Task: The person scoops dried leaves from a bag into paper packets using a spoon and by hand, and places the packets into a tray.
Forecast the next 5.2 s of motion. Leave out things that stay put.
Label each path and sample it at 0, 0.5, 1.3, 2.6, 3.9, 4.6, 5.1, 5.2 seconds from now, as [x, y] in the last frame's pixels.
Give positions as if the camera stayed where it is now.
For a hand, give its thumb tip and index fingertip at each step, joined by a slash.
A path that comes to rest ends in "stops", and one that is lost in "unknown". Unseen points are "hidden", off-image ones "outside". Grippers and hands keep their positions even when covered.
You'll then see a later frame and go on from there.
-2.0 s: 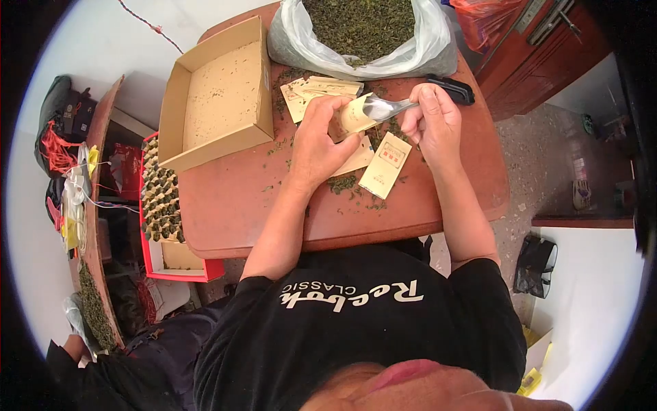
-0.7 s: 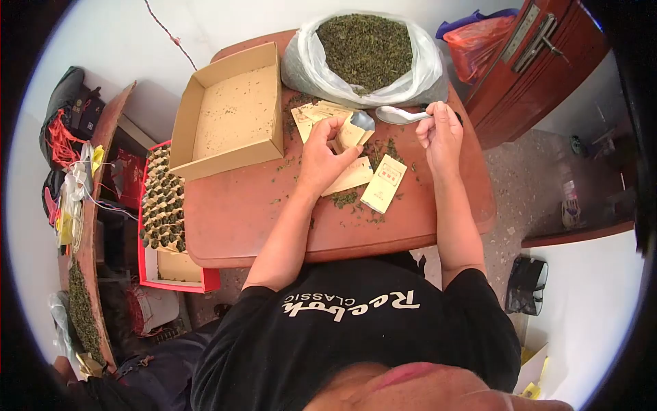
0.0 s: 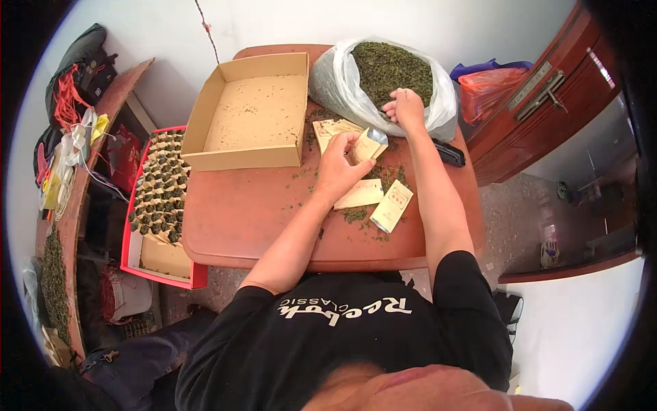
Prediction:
metal spoon: [388, 107] [405, 103] [397, 129] [383, 105] [380, 135] [394, 75] [399, 50] [399, 49]
right hand: [400, 90]/[391, 96] [424, 90]/[414, 93] [409, 110]/[403, 117] [397, 92]/[388, 94] [392, 128]/[387, 127] [415, 91]/[418, 93] [407, 46]/[406, 41] [406, 46]/[405, 42]

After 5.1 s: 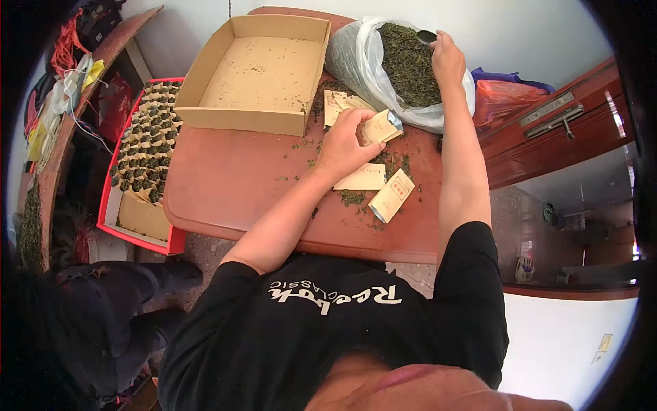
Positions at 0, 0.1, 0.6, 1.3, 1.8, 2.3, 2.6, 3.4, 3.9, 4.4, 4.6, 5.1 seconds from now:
metal spoon: [429, 39] [428, 38] [411, 64] [430, 68] [418, 91] [431, 94] [419, 110] [409, 120] [453, 143] [454, 143] [451, 142] [446, 141]
tan paper packet: [381, 128] [381, 128] [382, 129] [380, 127] [378, 124] [377, 123] [377, 123] [378, 127] [368, 125] [166, 175] [119, 200] [118, 198]
left hand: [380, 144]/[370, 117] [381, 145]/[371, 117] [380, 145]/[371, 119] [379, 144]/[369, 117] [378, 141]/[367, 114] [377, 140]/[365, 113] [378, 140]/[366, 114] [378, 143]/[369, 116] [372, 146]/[359, 112] [184, 186]/[157, 164] [127, 195]/[108, 191] [118, 191]/[110, 195]
right hand: [439, 37]/[438, 32] [437, 37]/[435, 33] [415, 63]/[410, 63] [440, 61]/[434, 63] [436, 81]/[426, 82] [453, 89]/[443, 86] [448, 96]/[434, 99] [433, 124]/[427, 117] [479, 152]/[471, 144] [478, 153]/[472, 144] [477, 151]/[468, 143] [471, 146]/[462, 140]

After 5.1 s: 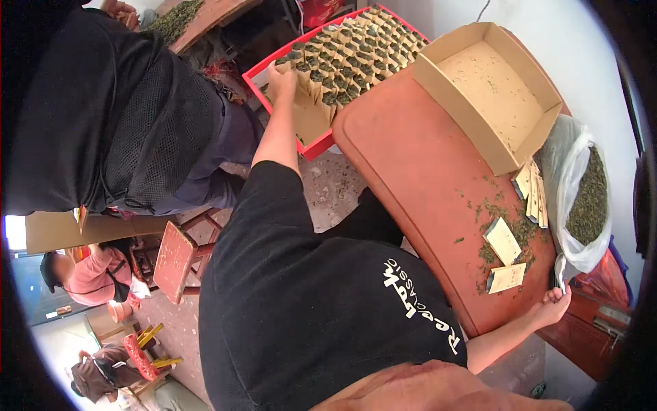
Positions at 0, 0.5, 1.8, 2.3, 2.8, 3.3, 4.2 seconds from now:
tan paper packet: [283, 70] [295, 60] hidden hidden hidden hidden hidden
tan paper packet: [506, 277] [506, 277] [506, 277] [506, 277] [506, 277] [499, 285] [541, 237]
left hand: [289, 65]/[277, 61] [295, 51]/[288, 52] [364, 60]/[358, 46] [478, 406]/[487, 407] [514, 297]/[517, 311] [509, 278]/[516, 292] [531, 243]/[553, 230]
right hand: [569, 293]/[568, 283] [569, 286]/[568, 277] [567, 291]/[566, 282] [567, 293]/[565, 283] [568, 297]/[565, 285] [568, 297]/[565, 285] [569, 310]/[568, 298]

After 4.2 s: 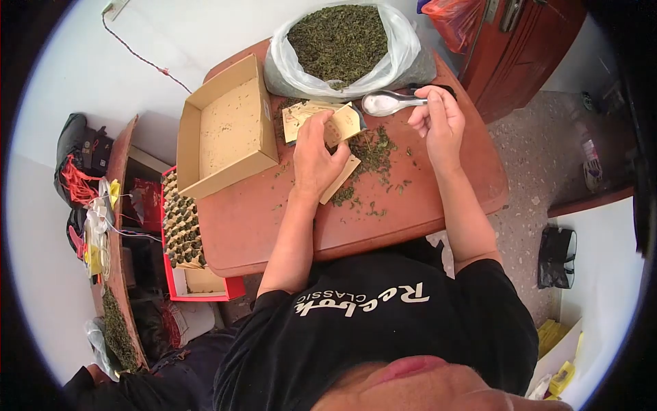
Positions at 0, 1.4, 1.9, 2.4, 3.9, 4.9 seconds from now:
metal spoon: [391, 104] [375, 130] [373, 132] [373, 123] [363, 65] [346, 78]
tan paper packet: [344, 124] [352, 133] [352, 135] [353, 134] [331, 117] [333, 118]
left hand: [339, 143]/[329, 114] [347, 149]/[342, 124] [346, 151]/[338, 126] [346, 150]/[337, 127] [331, 135]/[313, 121] [333, 136]/[314, 121]
right hand: [434, 92]/[418, 93] [393, 111]/[384, 121] [393, 111]/[383, 121] [400, 103]/[388, 112] [377, 43]/[369, 49] [357, 53]/[352, 58]

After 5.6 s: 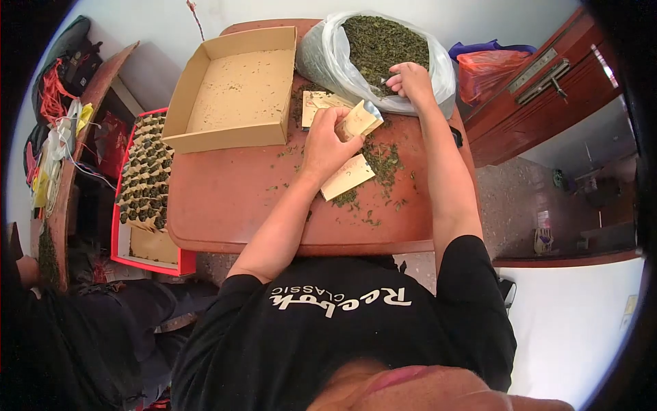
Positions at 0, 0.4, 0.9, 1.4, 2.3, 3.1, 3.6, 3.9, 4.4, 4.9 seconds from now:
metal spoon: [385, 82] [405, 76] [386, 101] [402, 80] [395, 78] [374, 106] [374, 106] [401, 77] [385, 85] [395, 87]
right hand: [402, 66]/[391, 70] [424, 67]/[413, 67] [405, 83]/[395, 87] [429, 66]/[418, 68] [416, 70]/[407, 69] [384, 98]/[385, 98] [394, 98]/[389, 100] [431, 64]/[419, 65] [405, 73]/[396, 74] [409, 79]/[405, 77]

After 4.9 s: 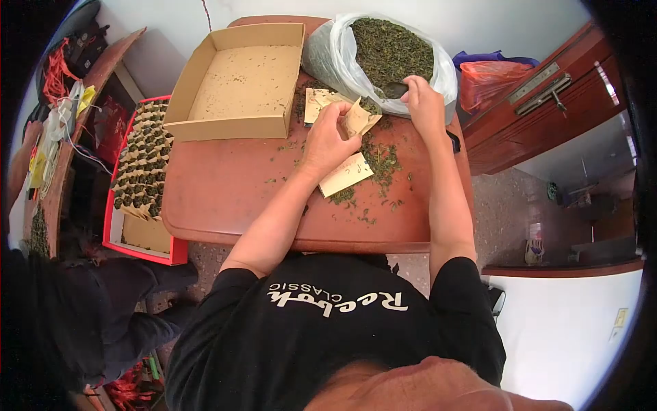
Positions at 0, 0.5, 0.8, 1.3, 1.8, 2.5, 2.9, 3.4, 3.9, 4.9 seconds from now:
metal spoon: [398, 89] [397, 107] [431, 113] [441, 125] [436, 129] [428, 130] [425, 129] [425, 130] [423, 131] [398, 124]
tan paper packet: [361, 118] [362, 119] [357, 115] [166, 172] [116, 218] [116, 208] [120, 204] [123, 204] [123, 205] hidden
left hand: [357, 136]/[347, 110] [360, 136]/[352, 110] [356, 133]/[345, 106] [180, 184]/[154, 167] [122, 218]/[114, 220] [114, 209]/[113, 210] [110, 207]/[116, 198] [112, 210]/[118, 200] [111, 209]/[118, 201] [126, 207]/[117, 206]
right hand: [413, 82]/[409, 80] [435, 112]/[424, 104] [465, 125]/[455, 115] [468, 140]/[461, 128] [461, 136]/[454, 127] [453, 135]/[446, 128] [450, 134]/[442, 127] [451, 135]/[443, 128] [450, 134]/[442, 128] [410, 114]/[410, 111]

